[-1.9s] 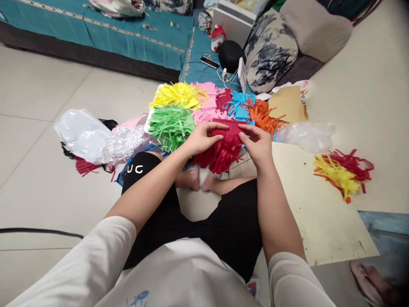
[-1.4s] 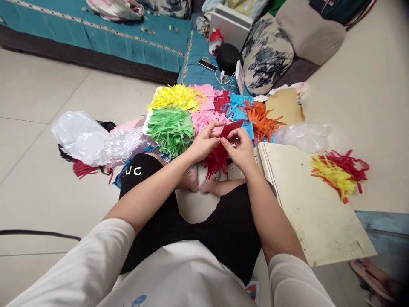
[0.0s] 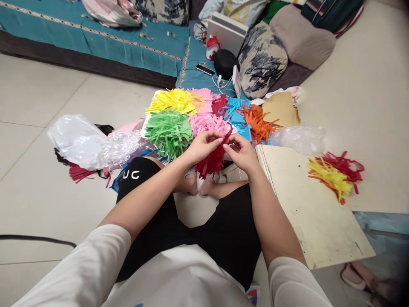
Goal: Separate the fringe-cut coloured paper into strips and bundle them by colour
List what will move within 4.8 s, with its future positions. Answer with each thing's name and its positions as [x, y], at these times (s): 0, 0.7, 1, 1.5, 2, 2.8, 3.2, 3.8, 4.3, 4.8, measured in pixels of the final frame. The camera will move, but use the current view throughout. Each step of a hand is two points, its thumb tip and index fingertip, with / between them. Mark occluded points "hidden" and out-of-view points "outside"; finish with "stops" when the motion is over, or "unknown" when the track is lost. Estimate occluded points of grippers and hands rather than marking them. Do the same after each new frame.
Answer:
stack of red fringed paper: [215, 157] [214, 161] [213, 161] [213, 160] [213, 161] [212, 162] [209, 165] [209, 167] [210, 174] [215, 165]
left hand: [231, 141]/[223, 140] [225, 139]/[216, 139] [225, 137]/[215, 139] [224, 137]/[214, 139] [226, 136]/[214, 138] [212, 147]/[213, 147] [210, 147]/[212, 146] [212, 156]/[219, 148] [210, 162]/[215, 162] [212, 160]/[214, 161]
right hand: [219, 145]/[226, 146] [212, 151]/[222, 148] [214, 150]/[221, 149] [214, 150]/[221, 149] [217, 148]/[221, 149] [215, 145]/[222, 147] [214, 150]/[219, 154] [223, 149]/[225, 150] [225, 155]/[226, 157] [224, 154]/[225, 155]

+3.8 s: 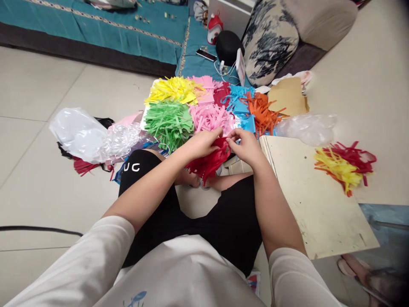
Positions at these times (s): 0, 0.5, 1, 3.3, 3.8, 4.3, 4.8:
stack of red fringed paper: [211, 159] [212, 166] [217, 157] [234, 128] [243, 127] stops
red fringed paper sheet: hidden hidden hidden [289, 125] [235, 147] [226, 155] [222, 153]
left hand: [214, 148]/[221, 139] [212, 154]/[217, 155] [214, 152]/[216, 153] [239, 106]/[237, 100] [230, 134]/[225, 134] [229, 129]/[219, 135] [216, 138]/[215, 139]
right hand: [225, 141]/[227, 141] [227, 147]/[228, 148] [227, 145]/[228, 147] [302, 122]/[295, 132] [232, 132]/[234, 135] [222, 137]/[228, 142] [220, 137]/[229, 146]

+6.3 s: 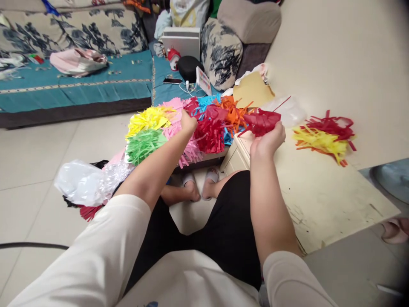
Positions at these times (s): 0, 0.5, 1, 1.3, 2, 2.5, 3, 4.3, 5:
red fringed paper sheet: [262, 122] [336, 135] [310, 220] [301, 220] [303, 191] [288, 181] [292, 180] [288, 188] [285, 189]
left hand: [196, 118]/[194, 110] [207, 134]/[212, 128] [321, 186]/[308, 182] [281, 195]/[291, 191] [274, 177]/[283, 172] [251, 145]/[258, 135] [276, 187]/[278, 185] [276, 180]/[272, 181] [272, 180]/[280, 174]
right hand: [282, 114]/[266, 115] [379, 135]/[354, 115] [318, 192]/[320, 197] [307, 208]/[310, 203] [317, 197]/[316, 192] [303, 194]/[303, 189] [302, 198]/[294, 191] [299, 192]/[305, 200] [300, 194]/[299, 202]

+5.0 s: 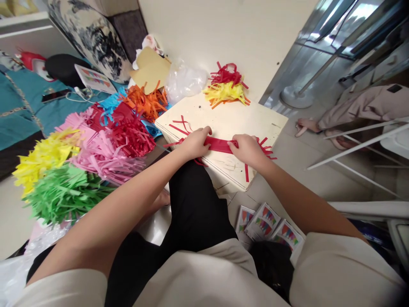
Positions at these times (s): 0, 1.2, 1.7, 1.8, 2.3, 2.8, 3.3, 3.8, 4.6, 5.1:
left hand: [206, 145]/[211, 136] [183, 136]/[187, 138] [230, 165]/[222, 148] [230, 165]/[221, 148] [230, 166]/[222, 148] [231, 167]/[223, 148] [226, 163]/[220, 145] [213, 155]/[214, 147] [214, 148]/[211, 147] [207, 146]/[209, 149]
right hand: [231, 142]/[233, 149] [231, 143]/[234, 149] [232, 145]/[233, 149] [232, 144]/[233, 149] [232, 143]/[233, 148] [236, 141]/[235, 144] [226, 158]/[223, 148] [229, 154]/[225, 151] [228, 145]/[226, 151] [228, 146]/[230, 155]

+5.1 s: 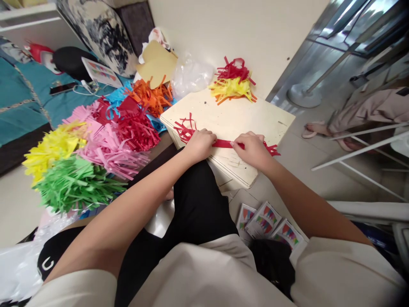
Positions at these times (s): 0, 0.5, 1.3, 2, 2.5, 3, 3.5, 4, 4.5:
left hand: [211, 142]/[214, 145] [211, 140]/[212, 141] [211, 139]/[211, 140] [233, 158]/[228, 143] [225, 150]/[220, 136] [215, 144]/[215, 137] [213, 136]/[212, 141] stops
right hand: [233, 142]/[234, 152] [231, 139]/[237, 149] [233, 139]/[235, 148] [234, 140]/[234, 144] [226, 147]/[220, 136] [229, 146]/[225, 137] [227, 139]/[225, 139] [228, 139]/[226, 143] [229, 140]/[231, 145]

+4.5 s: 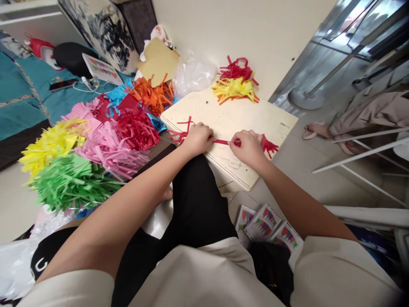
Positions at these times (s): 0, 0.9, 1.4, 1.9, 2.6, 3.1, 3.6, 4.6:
left hand: [212, 138]/[211, 142] [211, 138]/[210, 140] [211, 136]/[214, 139] [218, 155]/[213, 140] [215, 139]/[213, 144] [216, 140]/[215, 142] [220, 141]/[219, 145] [206, 140]/[212, 141]
right hand: [230, 141]/[232, 147] [230, 140]/[233, 147] [232, 143]/[225, 144] [232, 154]/[225, 142] [230, 144]/[223, 146] [230, 143]/[225, 146] [229, 143]/[226, 147] [231, 140]/[230, 147]

